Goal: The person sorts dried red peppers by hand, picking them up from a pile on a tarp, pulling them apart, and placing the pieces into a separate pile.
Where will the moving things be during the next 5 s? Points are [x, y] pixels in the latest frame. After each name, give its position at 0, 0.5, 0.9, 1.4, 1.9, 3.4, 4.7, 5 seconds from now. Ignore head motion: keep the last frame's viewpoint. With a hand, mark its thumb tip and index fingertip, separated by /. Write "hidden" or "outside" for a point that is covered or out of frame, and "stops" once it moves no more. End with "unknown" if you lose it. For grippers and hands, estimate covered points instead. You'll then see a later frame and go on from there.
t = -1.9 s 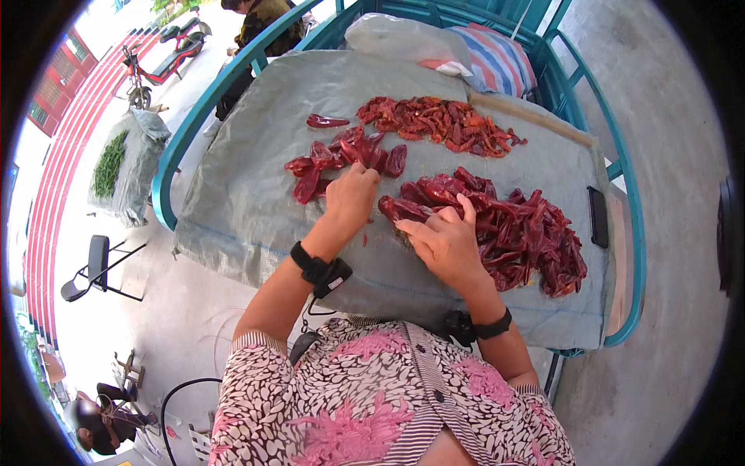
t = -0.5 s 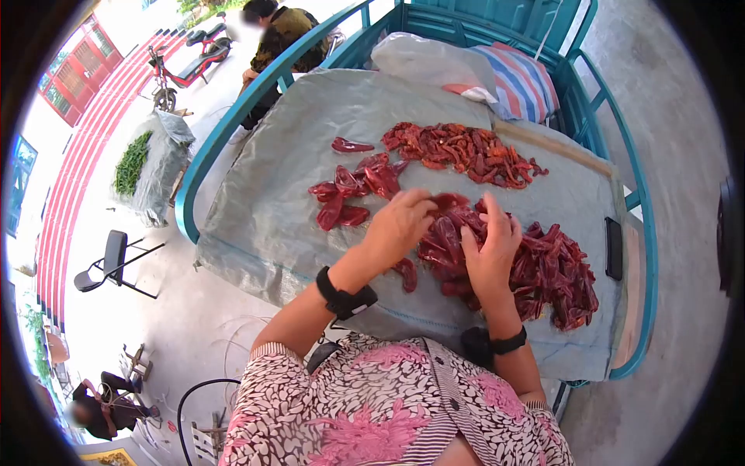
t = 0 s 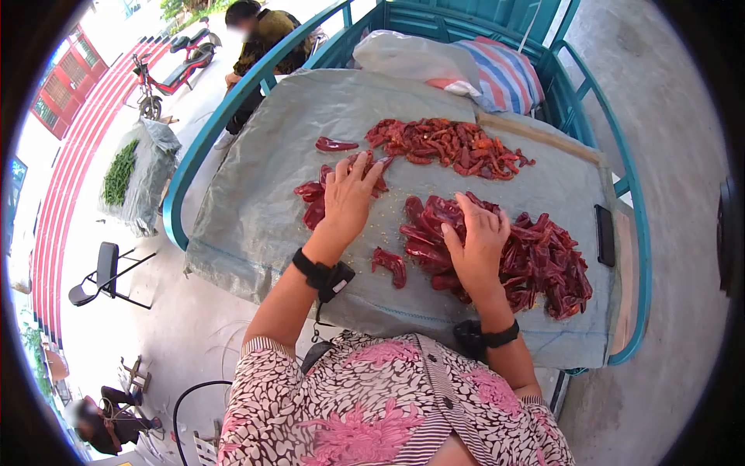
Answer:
left hand: [364, 189]/[375, 167] [406, 214]/[414, 198] [389, 221]/[389, 201] [399, 205]/[398, 193] [400, 195]/[397, 184] [416, 235]/[419, 228] [419, 235]/[413, 212] [373, 202]/[373, 181]
right hand: [448, 225]/[458, 199] [445, 227]/[448, 202] [445, 226]/[443, 209] [448, 228]/[455, 201] [447, 230]/[450, 205] [429, 231]/[424, 208] [424, 240]/[431, 204] [444, 225]/[450, 201]

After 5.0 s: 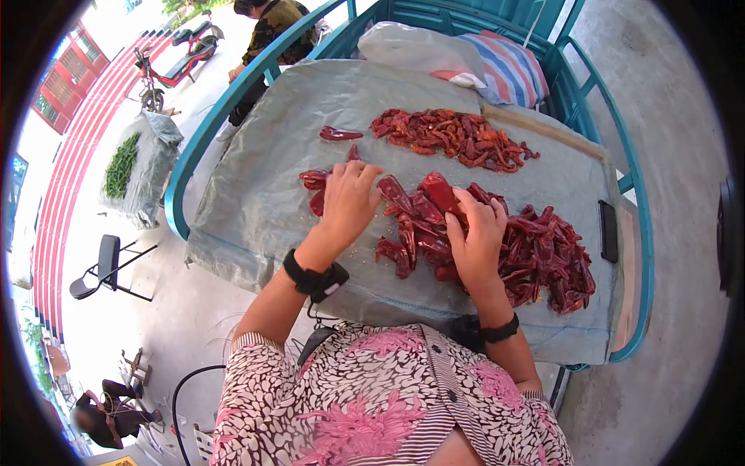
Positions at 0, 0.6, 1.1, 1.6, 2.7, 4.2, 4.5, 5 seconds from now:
slim tapered dried red pepper: [340, 134] [340, 134] [340, 134] [349, 146] [343, 185] hidden hidden hidden
left hand: [377, 191]/[377, 170] [400, 213]/[408, 193] [350, 162]/[352, 135] [342, 151]/[343, 139] [344, 194]/[342, 177] [385, 226]/[389, 199] [396, 211]/[394, 187] [407, 238]/[411, 208]
right hand: [449, 215]/[456, 190] [444, 213]/[451, 186] [440, 214]/[442, 192] [443, 220]/[441, 198] [438, 227]/[437, 204] [425, 228]/[420, 201] [424, 236]/[422, 214] [423, 229]/[427, 204]

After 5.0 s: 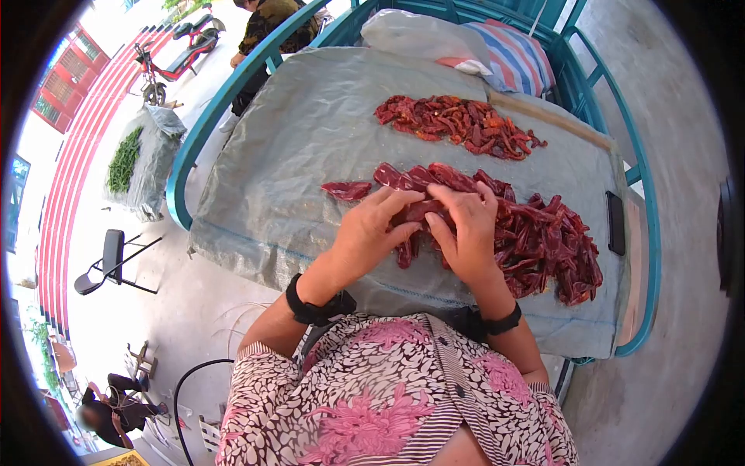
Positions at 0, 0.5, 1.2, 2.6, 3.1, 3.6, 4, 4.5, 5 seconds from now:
broad flat dried red pepper: [346, 190] [358, 190] [356, 150] stops
glossy dried red pepper: hidden hidden [389, 178] hidden [386, 156] [393, 147] stops
long dark dried red pepper: hidden hidden hidden hidden hidden hidden [412, 187] [405, 185] [377, 153]
left hand: [413, 225]/[417, 194] [348, 198]/[356, 185] [416, 233]/[433, 204] [403, 183]/[408, 157] [369, 164]/[367, 155] [407, 218]/[405, 191] [370, 176]/[360, 149] [392, 191]/[386, 179] [407, 197]/[407, 174]
right hand: [429, 216]/[433, 190] [447, 214]/[448, 201] [430, 231]/[431, 216] [452, 221]/[448, 211] [455, 221]/[453, 211] [455, 223]/[451, 212] [458, 223]/[455, 213] [468, 220]/[465, 210] [468, 220]/[466, 210]

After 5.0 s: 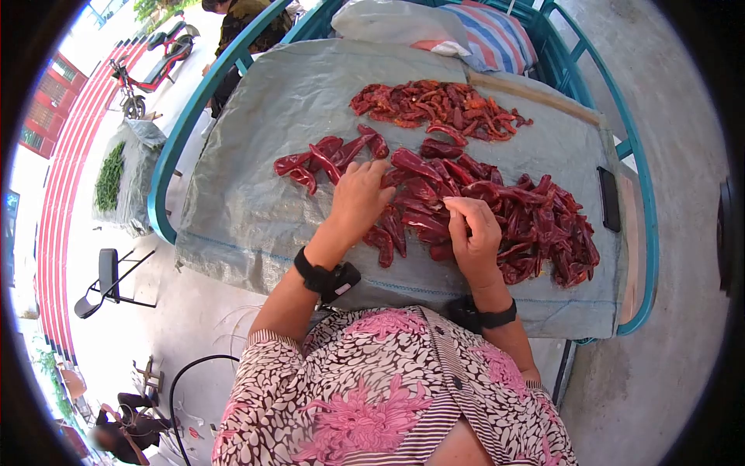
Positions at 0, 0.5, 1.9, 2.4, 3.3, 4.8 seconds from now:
stubby dark dried red pepper: [440, 149] [440, 149] [440, 149] [440, 149] [425, 131] [351, 160]
left hand: [389, 190]/[386, 166] [346, 176]/[340, 162] [376, 180]/[378, 157] [374, 170]/[376, 154] [381, 171]/[374, 140] [331, 179]/[317, 155]
right hand: [454, 209]/[450, 200] [455, 208]/[452, 199] [474, 192]/[473, 172] [457, 151]/[450, 131] [439, 146]/[443, 132] [420, 176]/[412, 151]

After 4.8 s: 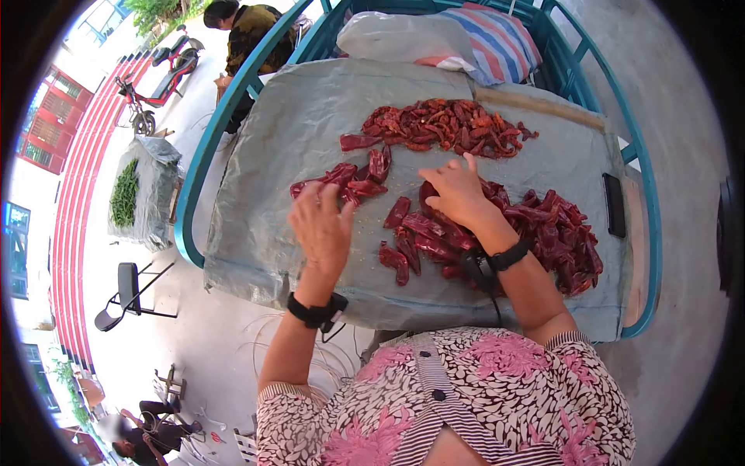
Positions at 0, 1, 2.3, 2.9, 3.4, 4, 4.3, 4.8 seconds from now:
curved dried red pepper: [396, 262] [396, 262] [405, 229] hidden hidden hidden hidden hidden
large dried red pepper: hidden hidden hidden hidden [454, 234] [411, 222] [350, 175] [335, 184]
left hand: [350, 208]/[335, 187] [366, 252]/[362, 228] [409, 258]/[405, 239] [397, 238]/[387, 219] [351, 202]/[347, 179] [400, 231]/[398, 209] [347, 184]/[340, 163] [416, 225]/[398, 191]
right hand: [431, 199]/[423, 176] [438, 226]/[430, 209] [438, 254]/[430, 236] [408, 256]/[409, 236] [492, 212]/[500, 188] [443, 218]/[446, 196] [448, 226]/[447, 204] [431, 224]/[428, 208]

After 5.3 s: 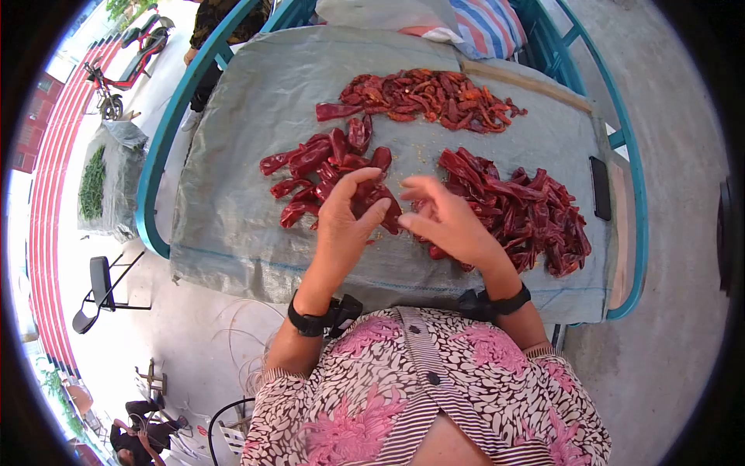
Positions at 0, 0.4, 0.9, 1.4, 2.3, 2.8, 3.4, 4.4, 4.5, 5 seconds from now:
tapered dark dried red pepper: hidden hidden [402, 130] [402, 130] [402, 130] [402, 130] [416, 146] [396, 146] stops
left hand: [385, 203]/[376, 171] [389, 209]/[375, 188] [339, 193]/[326, 157] [360, 191]/[361, 152] [385, 201]/[384, 179] [381, 218]/[384, 207] [377, 217]/[382, 201] [394, 218]/[398, 200] [400, 224]/[404, 210] [420, 227]/[415, 199]
right hand: [407, 214]/[407, 194] [409, 222]/[413, 210] [438, 166]/[445, 142] [462, 168]/[461, 151] [467, 176]/[472, 160] [424, 168]/[416, 147] [437, 164]/[437, 156] [449, 157]/[451, 138] [450, 168]/[452, 148] [435, 184]/[438, 175]

